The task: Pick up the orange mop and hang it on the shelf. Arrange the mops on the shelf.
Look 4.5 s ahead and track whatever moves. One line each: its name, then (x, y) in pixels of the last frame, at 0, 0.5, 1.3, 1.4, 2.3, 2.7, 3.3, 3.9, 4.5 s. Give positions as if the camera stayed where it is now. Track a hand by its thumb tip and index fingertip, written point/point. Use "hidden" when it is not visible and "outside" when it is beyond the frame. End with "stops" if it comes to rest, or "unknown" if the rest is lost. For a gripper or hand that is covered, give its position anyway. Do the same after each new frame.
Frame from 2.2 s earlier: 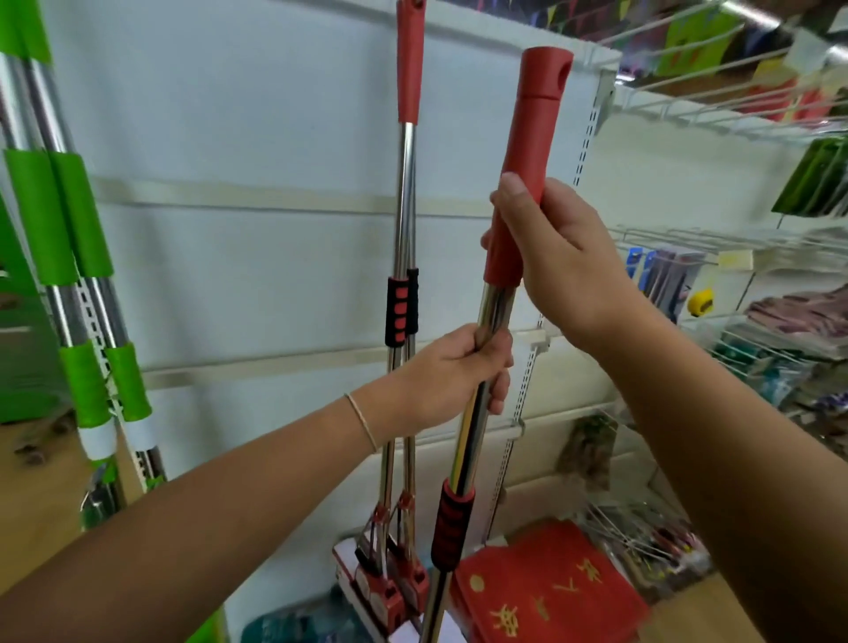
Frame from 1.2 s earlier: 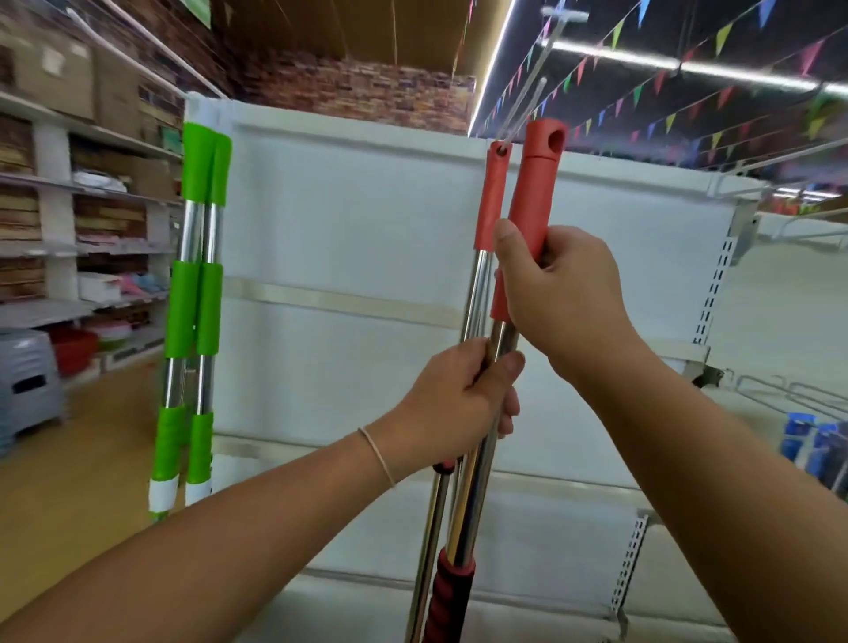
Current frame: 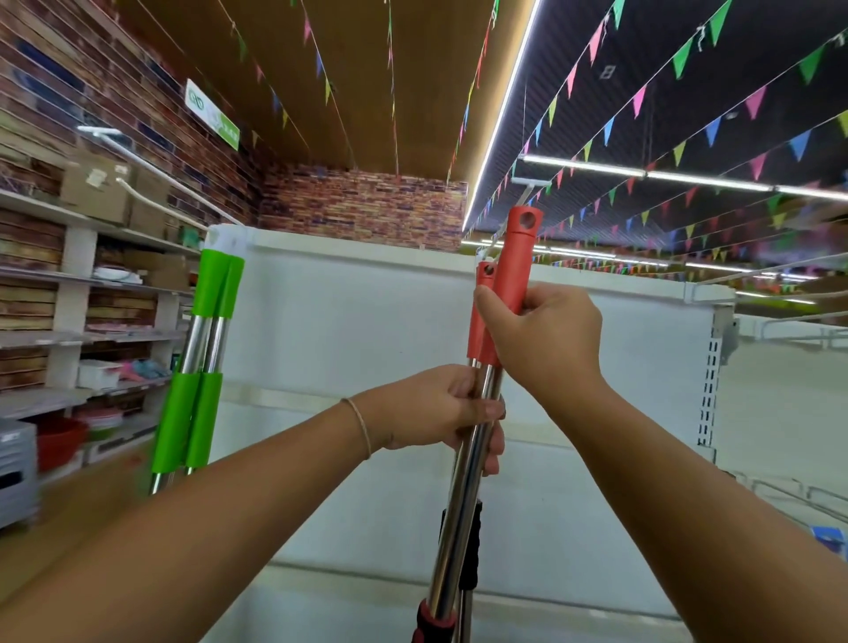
red-handled mop with red and black foam grip: (470, 464) (472, 448) (475, 440) (473, 446) (455, 463) (445, 465) (454, 473) (452, 495) hidden
left hand: (504, 406)/(500, 413) (503, 404)/(501, 412) (498, 400)/(499, 407) (495, 400)/(495, 408) (482, 387)/(468, 401) (477, 388)/(465, 401) (474, 396)/(462, 408) (366, 461)/(354, 444) outside
right hand: (479, 281)/(489, 315) (481, 281)/(490, 318) (477, 295)/(487, 323) (474, 302)/(486, 328) (468, 310)/(473, 335) (469, 312)/(476, 335) (465, 342)/(479, 369) (401, 379)/(423, 412) (78, 372)/(115, 402)

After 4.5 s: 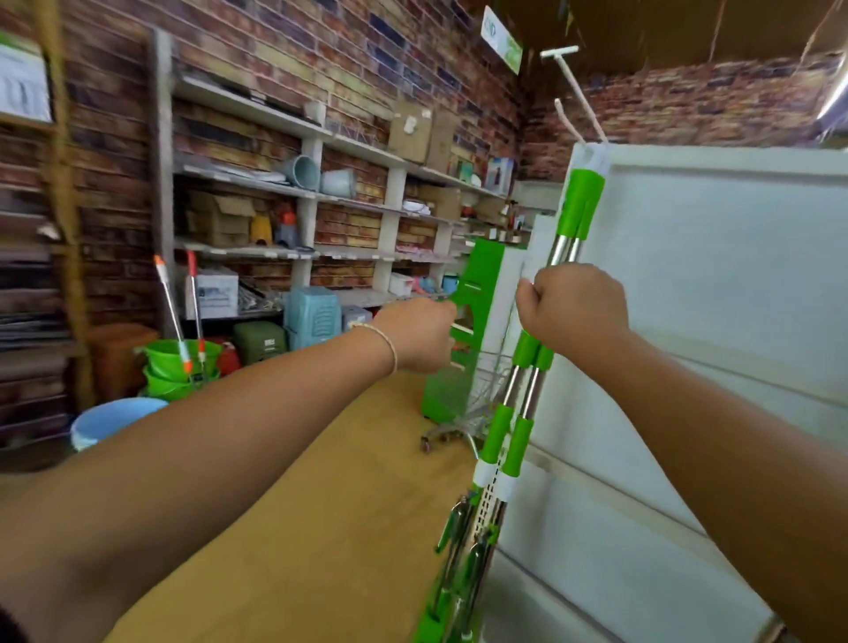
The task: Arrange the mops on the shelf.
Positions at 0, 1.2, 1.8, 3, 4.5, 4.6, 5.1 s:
left hand: (453, 336)/(444, 324) (120, 322)/(109, 313) (192, 295)/(185, 290) (221, 278)/(217, 275) (173, 284)/(169, 286) (169, 287)/(165, 290) (163, 295)/(159, 298)
right hand: (525, 273)/(545, 301) (199, 293)/(217, 301) (233, 278)/(245, 283) (241, 267)/(249, 269) (196, 275)/(198, 277) (185, 275)/(187, 275) (165, 271)/(170, 270)

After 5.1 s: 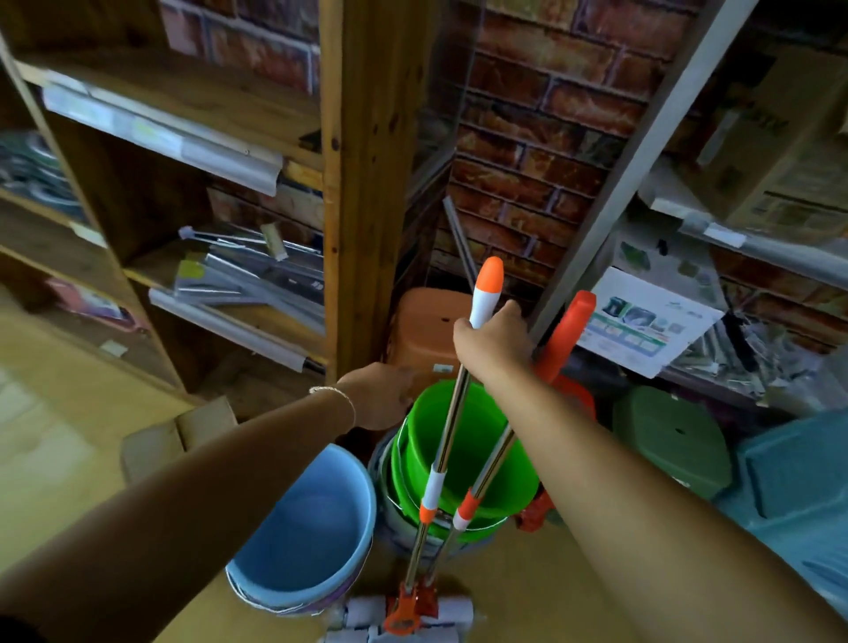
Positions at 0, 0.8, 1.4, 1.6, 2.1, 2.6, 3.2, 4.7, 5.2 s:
orange mop with orange-tipped white handle: (440, 464) (400, 490) (402, 509) (398, 526) (389, 562) (387, 578) outside hidden hidden
left hand: (410, 393)/(408, 385) (461, 403)/(471, 410) (485, 485)/(470, 493) (481, 543)/(462, 537) outside outside outside unknown
right hand: (466, 320)/(496, 313) (461, 321)/(471, 320) (466, 427)/(491, 423) (459, 499)/(490, 493) outside outside unknown

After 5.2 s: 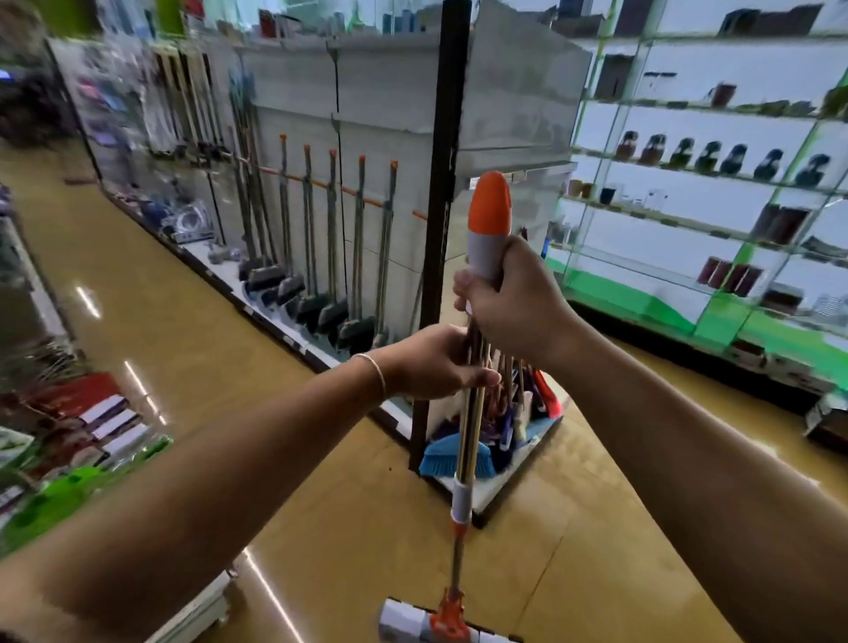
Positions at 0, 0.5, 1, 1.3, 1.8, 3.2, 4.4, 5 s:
orange mop with orange-tipped white handle: (468, 437) (382, 309) (322, 257) (304, 229) (271, 203) (139, 163) (11, 130) outside
left hand: (499, 374)/(487, 371) (404, 275)/(398, 282) (338, 229)/(330, 236) (313, 203)/(308, 215) (273, 182)/(274, 186) (126, 144)/(127, 146) outside outside
right hand: (452, 270)/(469, 258) (376, 203)/(386, 196) (310, 171)/(314, 166) (287, 153)/(289, 149) (247, 138)/(249, 133) (98, 104)/(97, 103) outside outside

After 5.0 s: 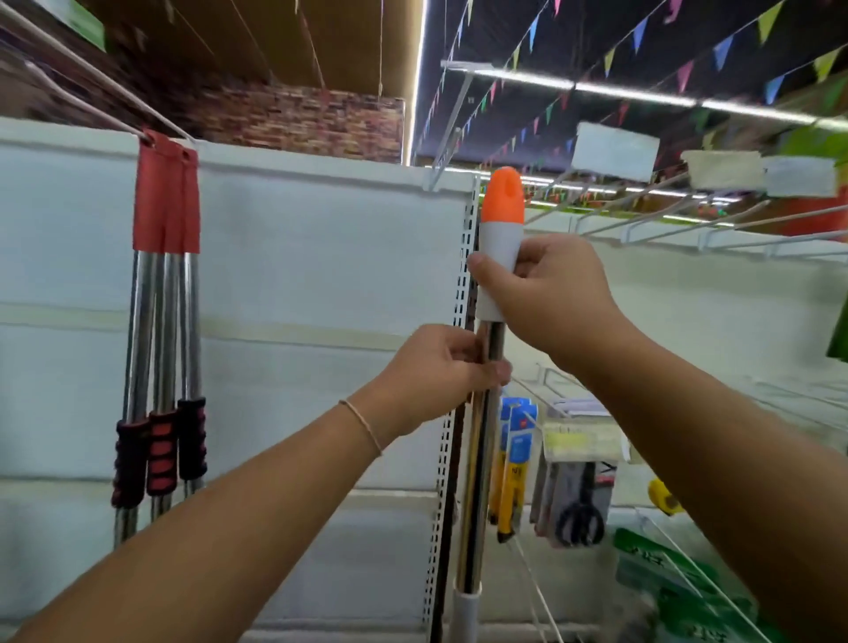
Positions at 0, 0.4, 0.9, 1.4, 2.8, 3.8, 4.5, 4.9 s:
orange mop with orange-tipped white handle: (482, 431) (452, 383) (429, 369) (431, 370) (422, 373) (420, 357) (419, 372) (419, 372)
left hand: (504, 365)/(499, 368) (473, 297)/(470, 306) (457, 282)/(457, 289) (457, 292)/(453, 299) (441, 288)/(431, 315) (436, 283)/(434, 302) (405, 340)/(403, 341) (210, 344)/(211, 325)
right hand: (470, 251)/(484, 278) (431, 192)/(455, 226) (423, 182)/(445, 215) (425, 201)/(442, 226) (417, 220)/(443, 232) (413, 224)/(440, 233) (416, 286)/(438, 240) (252, 284)/(268, 247)

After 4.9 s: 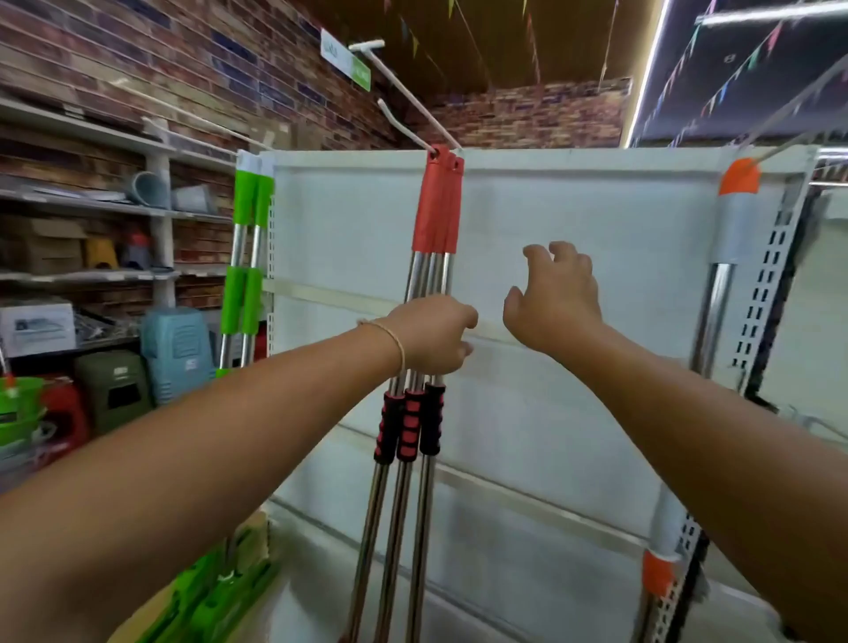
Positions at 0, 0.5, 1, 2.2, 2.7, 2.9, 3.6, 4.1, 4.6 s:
left hand: (473, 341)/(471, 323) (128, 336)/(132, 315) outside outside outside outside outside outside outside
right hand: (516, 286)/(531, 249) (215, 280)/(247, 252) outside/(5, 259) outside outside outside outside/(11, 246) (20, 262)/(33, 254) (20, 250)/(34, 245)

